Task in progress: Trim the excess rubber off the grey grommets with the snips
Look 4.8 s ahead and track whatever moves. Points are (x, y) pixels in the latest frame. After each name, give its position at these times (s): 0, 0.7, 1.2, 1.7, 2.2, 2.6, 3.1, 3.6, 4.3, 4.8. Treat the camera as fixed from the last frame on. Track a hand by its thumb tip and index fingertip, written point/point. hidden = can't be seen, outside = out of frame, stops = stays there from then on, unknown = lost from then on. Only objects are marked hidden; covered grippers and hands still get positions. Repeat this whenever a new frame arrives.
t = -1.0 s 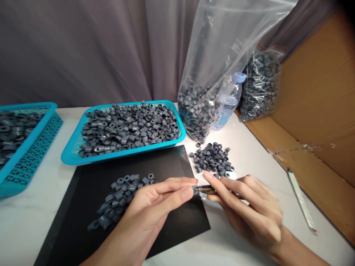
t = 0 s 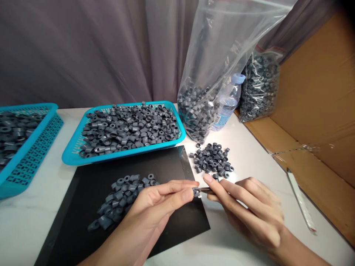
pink-handled thread snips: (214, 192) (216, 179) (218, 173) (219, 155) (222, 157) (216, 164) (212, 172) (214, 171) (219, 178) (211, 194)
grey rubber grommet: (196, 193) (192, 188) (207, 204) outside hidden hidden hidden hidden hidden hidden
grey rubber grommet: hidden hidden hidden (173, 208) (173, 208) (176, 204) (179, 180) (181, 178) (184, 183) (184, 186)
left hand: (187, 186)/(192, 181) (189, 182)/(193, 181) (212, 196)/(208, 202) outside (218, 141)/(215, 135) (180, 210)/(180, 205) (182, 185)/(189, 174) (183, 185)/(188, 175) (186, 187)/(188, 180) (187, 187)/(185, 186)
right hand: (216, 192)/(209, 177) (218, 182)/(212, 163) (207, 173)/(203, 162) (216, 158)/(213, 151) (219, 161)/(216, 153) (211, 168)/(210, 158) (211, 176)/(205, 164) (213, 177)/(206, 164) (215, 182)/(210, 168) (208, 195)/(204, 177)

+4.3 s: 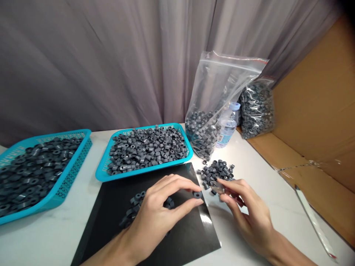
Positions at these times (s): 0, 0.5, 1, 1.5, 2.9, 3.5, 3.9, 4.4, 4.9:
pink-handled thread snips: (227, 192) (221, 206) (235, 187) (223, 192) (226, 176) (227, 176) (204, 204) (193, 203) (186, 197)
grey rubber grommet: (197, 195) (198, 198) (197, 190) (203, 197) (200, 139) hidden hidden hidden hidden
left hand: (199, 199)/(201, 193) (200, 200)/(198, 198) (198, 191)/(200, 188) (206, 196)/(206, 203) (204, 140)/(202, 145) (225, 30)/(207, 44) (168, 187)/(163, 195) (153, 205)/(160, 194) (163, 196)/(170, 194)
right hand: (224, 197)/(219, 183) (218, 208)/(213, 191) (230, 190)/(228, 177) (211, 198)/(208, 188) (227, 174)/(215, 177) (226, 176)/(214, 180) (206, 210)/(197, 195) (193, 207)/(191, 189) (179, 210)/(172, 206)

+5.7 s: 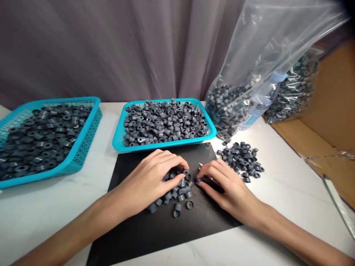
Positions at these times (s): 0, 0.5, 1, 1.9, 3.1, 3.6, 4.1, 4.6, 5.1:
grey rubber grommet: (186, 172) (183, 170) (187, 169) (186, 165) (188, 169) (183, 167) (189, 181) (203, 194) (215, 199)
grey rubber grommet: (197, 181) (193, 183) (201, 167) (202, 170) (192, 185) (194, 186) outside hidden hidden
left hand: (184, 174)/(187, 172) (181, 169)/(182, 167) (186, 170)/(187, 170) (188, 159)/(187, 165) (189, 167)/(190, 172) (180, 164)/(182, 164) (200, 188)/(184, 181) (210, 204)/(202, 191) (220, 209)/(216, 194)
right hand: (203, 182)/(199, 181) (199, 183)/(192, 186) (200, 172)/(204, 167) (209, 176)/(204, 171) (203, 191)/(193, 184) (204, 190)/(194, 186) outside outside (215, 180)/(210, 171)

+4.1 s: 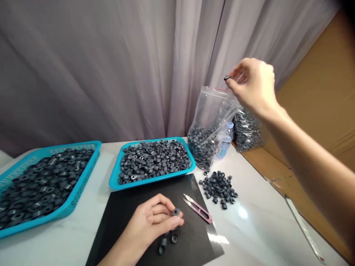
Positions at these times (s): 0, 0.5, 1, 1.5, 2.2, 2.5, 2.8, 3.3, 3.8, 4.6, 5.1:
pink-handled thread snips: (197, 208) (197, 208) (199, 206) (215, 193) (204, 216) (207, 217) (207, 213) (208, 215) (207, 213) (203, 216) (203, 217)
grey rubber grommet: (176, 212) (187, 223) (196, 228) (191, 217) (185, 219) (188, 220) (193, 219) (194, 225) (189, 214) (189, 216) (190, 218)
left hand: (184, 217)/(172, 213) (192, 231)/(187, 221) (199, 235)/(197, 223) (195, 223)/(188, 217) (192, 223)/(192, 215) (194, 225)/(194, 218) (194, 222)/(199, 228) (195, 221)/(197, 220) (189, 214)/(192, 210) (187, 212)/(191, 210) (190, 210)/(194, 214)
right hand: (228, 82)/(229, 82) (234, 89)/(232, 93) (202, 212)/(198, 203) (218, 196)/(216, 199) (204, 222)/(195, 210) (197, 219)/(193, 215) (195, 219)/(196, 215) (195, 219)/(197, 216) (209, 219)/(201, 198) (208, 223)/(199, 203) (208, 224)/(198, 202)

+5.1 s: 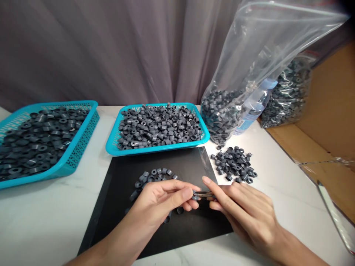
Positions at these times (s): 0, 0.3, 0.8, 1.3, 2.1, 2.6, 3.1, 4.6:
pink-handled thread snips: (212, 196) (213, 197) (213, 198) (214, 198) (218, 185) (205, 180) (205, 182) (187, 224)
grey rubber grommet: (196, 196) (197, 198) (197, 198) (197, 199) (191, 191) hidden hidden hidden
left hand: (196, 187)/(201, 191) (197, 187)/(203, 193) (195, 188)/(201, 194) (195, 190)/(202, 195) (190, 184)/(196, 185) outside outside (160, 226)/(167, 226)
right hand: (216, 201)/(208, 179) (216, 201)/(210, 180) (217, 201)/(210, 181) (218, 200)/(211, 181) (221, 190)/(215, 168) (207, 185)/(198, 165) (205, 187)/(195, 169) (177, 235)/(171, 217)

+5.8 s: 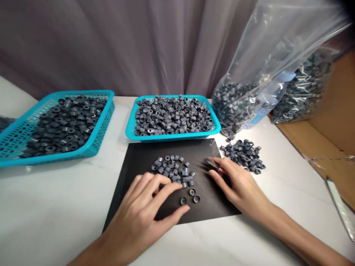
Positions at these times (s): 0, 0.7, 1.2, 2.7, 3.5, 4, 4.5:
grey rubber grommet: hidden hidden (191, 176) (207, 180) (253, 144) hidden hidden
left hand: (179, 198)/(181, 187) (179, 176)/(183, 173) (177, 170)/(182, 166) (198, 187)/(201, 183) (200, 191)/(207, 186) (187, 187)/(193, 172) (175, 170)/(177, 163)
right hand: (213, 174)/(208, 163) (206, 173)/(206, 160) (201, 180)/(195, 168) (216, 185)/(212, 184) (255, 145)/(255, 148) (256, 147)/(257, 147) (190, 205)/(184, 197)

